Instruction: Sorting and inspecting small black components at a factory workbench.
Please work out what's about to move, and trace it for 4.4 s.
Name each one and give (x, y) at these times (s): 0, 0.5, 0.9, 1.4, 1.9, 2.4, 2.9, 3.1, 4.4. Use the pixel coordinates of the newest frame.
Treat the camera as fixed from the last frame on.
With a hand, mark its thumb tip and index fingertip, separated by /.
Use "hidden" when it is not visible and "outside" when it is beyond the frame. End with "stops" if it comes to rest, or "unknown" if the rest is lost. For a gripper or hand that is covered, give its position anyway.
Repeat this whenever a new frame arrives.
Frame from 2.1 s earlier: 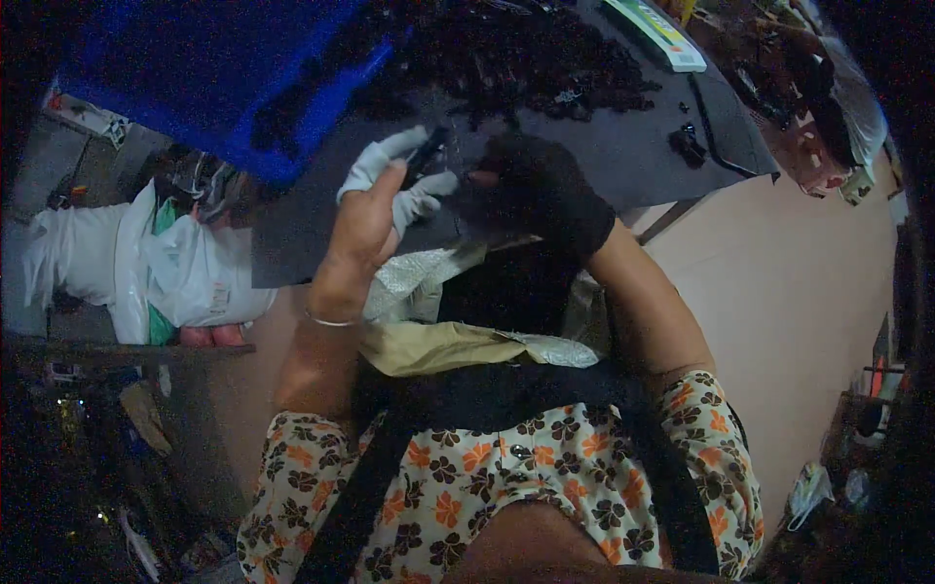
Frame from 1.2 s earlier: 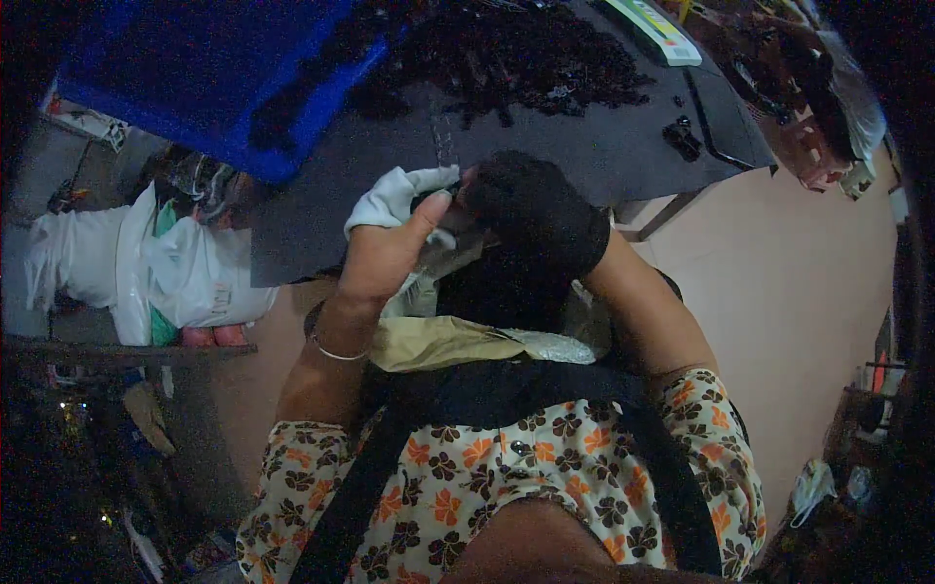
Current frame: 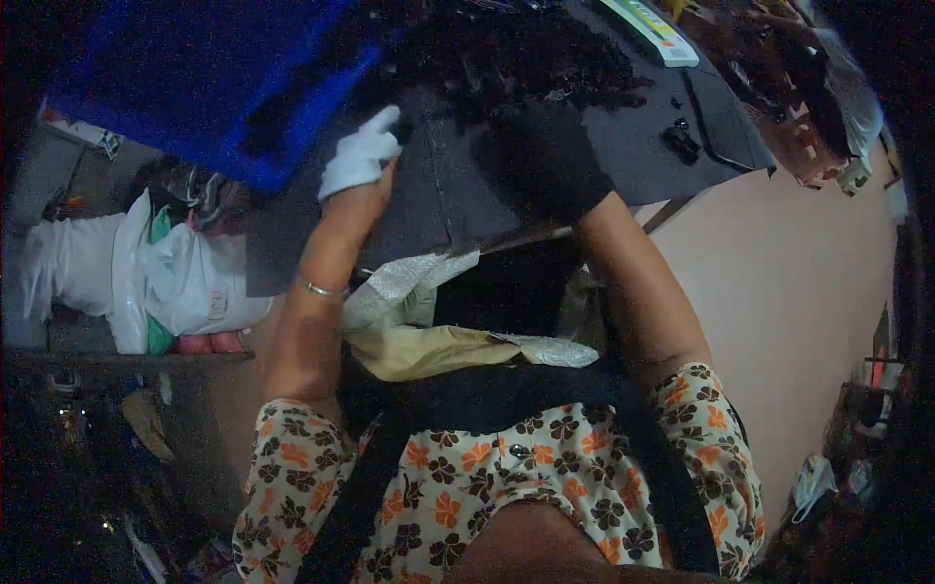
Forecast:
black plastic clip: (400, 130) (415, 162) (438, 176) (435, 192) (441, 172) (432, 215) (438, 238) (439, 243) hidden
left hand: (388, 148)/(395, 128) (402, 170)/(402, 147) (439, 192)/(441, 158) (439, 205)/(441, 178) (426, 202)/(430, 173) (425, 240)/(423, 209) (422, 255)/(427, 231) (434, 271)/(430, 233) (410, 137)/(412, 122)
right hand: (493, 136)/(494, 121) (500, 150)/(492, 124) (496, 177)/(493, 145) (484, 235)/(463, 192) (471, 186)/(479, 179) (440, 225)/(451, 215) (447, 252)/(454, 216) (449, 255)/(458, 230) (524, 139)/(521, 127)

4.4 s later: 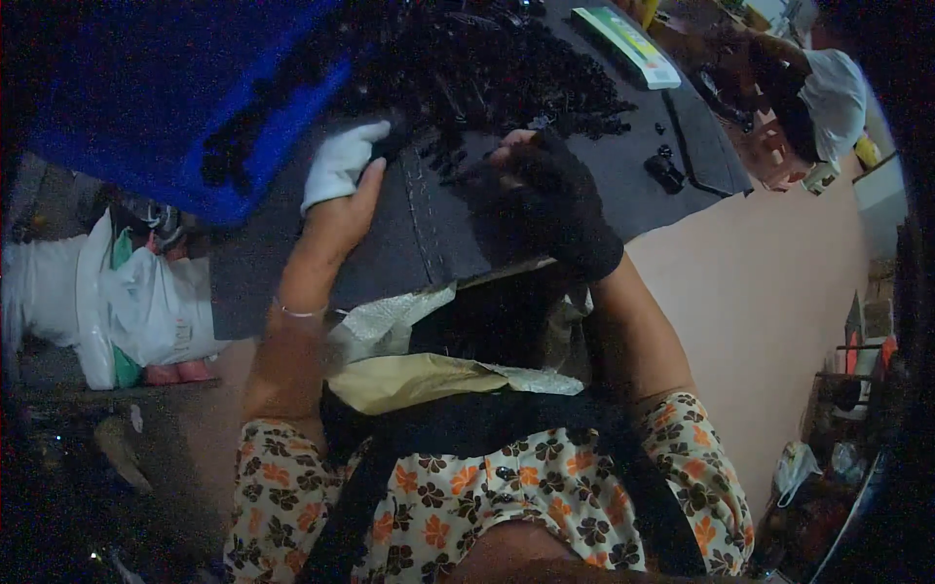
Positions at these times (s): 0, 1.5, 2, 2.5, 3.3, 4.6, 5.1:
black plastic clip: (389, 143) (422, 224) hidden hidden (421, 281) hidden hidden
black plastic clip: hidden hidden hidden hidden hidden (417, 233) (422, 198)
left hand: (383, 163)/(384, 146) (408, 240)/(410, 210) (404, 224)/(393, 200) (416, 266)/(411, 218) (404, 289)/(405, 263) (383, 214)/(419, 207) (403, 223)/(416, 198)
right hand: (507, 168)/(504, 156) (440, 244)/(439, 220) (410, 191)/(412, 178) (375, 247)/(383, 235) (444, 286)/(448, 253) (466, 249)/(453, 233) (458, 222)/(466, 209)

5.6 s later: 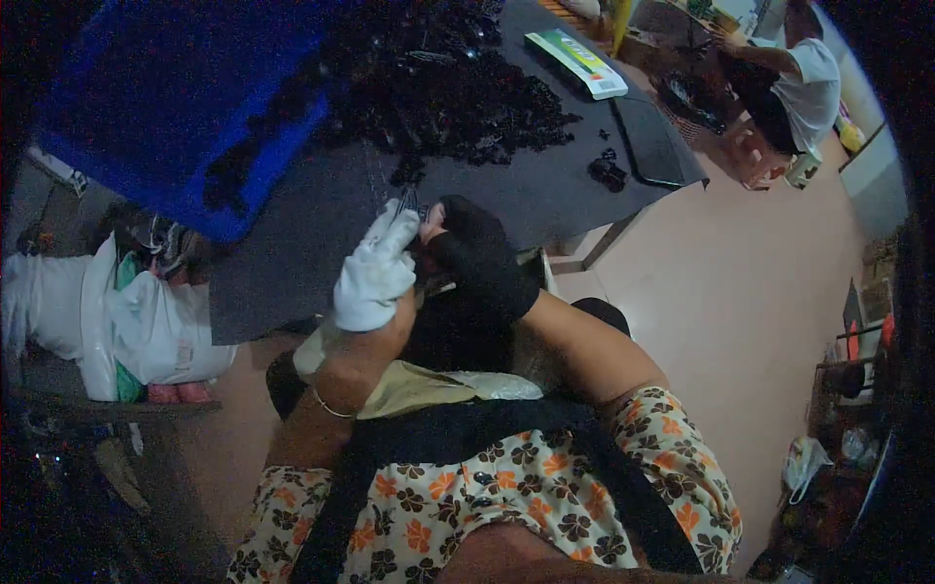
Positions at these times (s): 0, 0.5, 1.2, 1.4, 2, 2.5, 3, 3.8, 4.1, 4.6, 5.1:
black plastic clip: (411, 213) (399, 251) hidden hidden hidden hidden hidden hidden hidden hidden hidden
black plastic clip: hidden hidden hidden hidden hidden (380, 213) (399, 234) (400, 248) (407, 265) hidden hidden
left hand: (398, 254)/(415, 225) (391, 270)/(394, 245) (397, 215)/(388, 186) (429, 155)/(435, 127) (356, 185)/(366, 165) (366, 227)/(365, 198) (402, 250)/(404, 219) (395, 252)/(392, 231) (398, 281)/(400, 259) (364, 192)/(363, 170) (364, 212)/(366, 191)
right hand: (427, 223)/(433, 227) (412, 248)/(419, 220) (480, 165)/(487, 143) (488, 153)/(484, 136) (479, 180)/(473, 163) (473, 197)/(464, 173) (442, 241)/(434, 228) (441, 267)/(423, 242) (419, 280)/(423, 251) (488, 176)/(486, 159) (481, 188)/(478, 163)

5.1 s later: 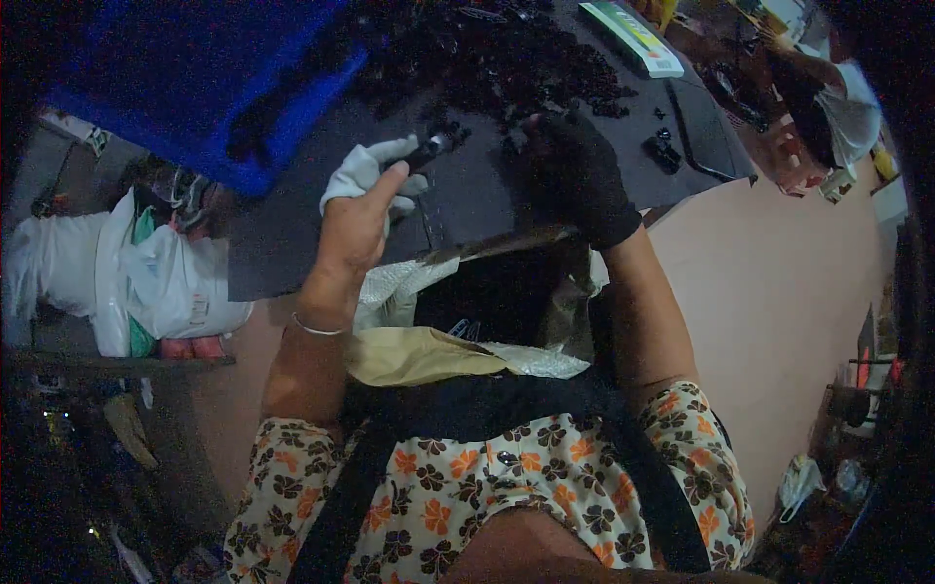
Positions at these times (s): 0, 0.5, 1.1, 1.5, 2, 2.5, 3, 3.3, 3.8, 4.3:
black plastic clip: (425, 152) (441, 191) (441, 182) (456, 167) (441, 218) hidden hidden hidden hidden hidden
black plastic clip: hidden hidden hidden hidden hidden hidden (404, 132) (375, 140) (437, 174) (437, 195)
left hand: (405, 166)/(407, 144) (443, 205)/(445, 174) (432, 205)/(432, 177) (454, 221)/(469, 200) (426, 237)/(429, 211) (379, 120)/(368, 91) (387, 146)/(388, 130) (363, 158)/(361, 133) (425, 192)/(427, 158) (441, 211)/(442, 179)
right hand: (530, 152)/(529, 126) (481, 202)/(474, 185) (482, 214)/(478, 193) (463, 198)/(466, 197) (447, 228)/(455, 189) (497, 167)/(510, 152) (509, 165)/(508, 148) (512, 148)/(506, 137) (498, 177)/(491, 154) (488, 215)/(476, 196)

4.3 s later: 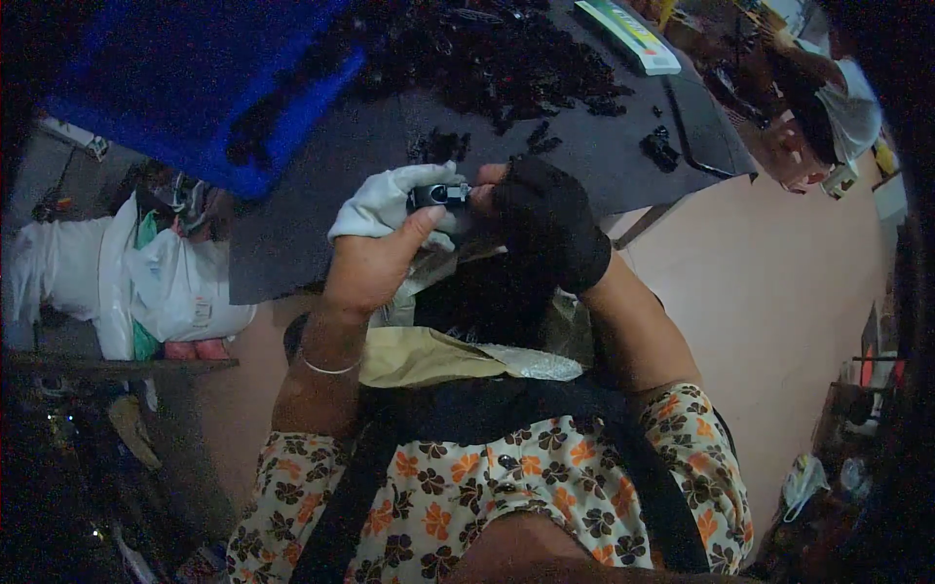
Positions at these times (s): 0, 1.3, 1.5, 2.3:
left hand: (442, 212)/(443, 180) (411, 93)/(410, 69) (468, 32)/(461, 24) (408, 105)/(413, 86)
right hand: (490, 216)/(477, 196) (536, 167)/(534, 143) (542, 167)/(536, 146) (518, 177)/(511, 150)

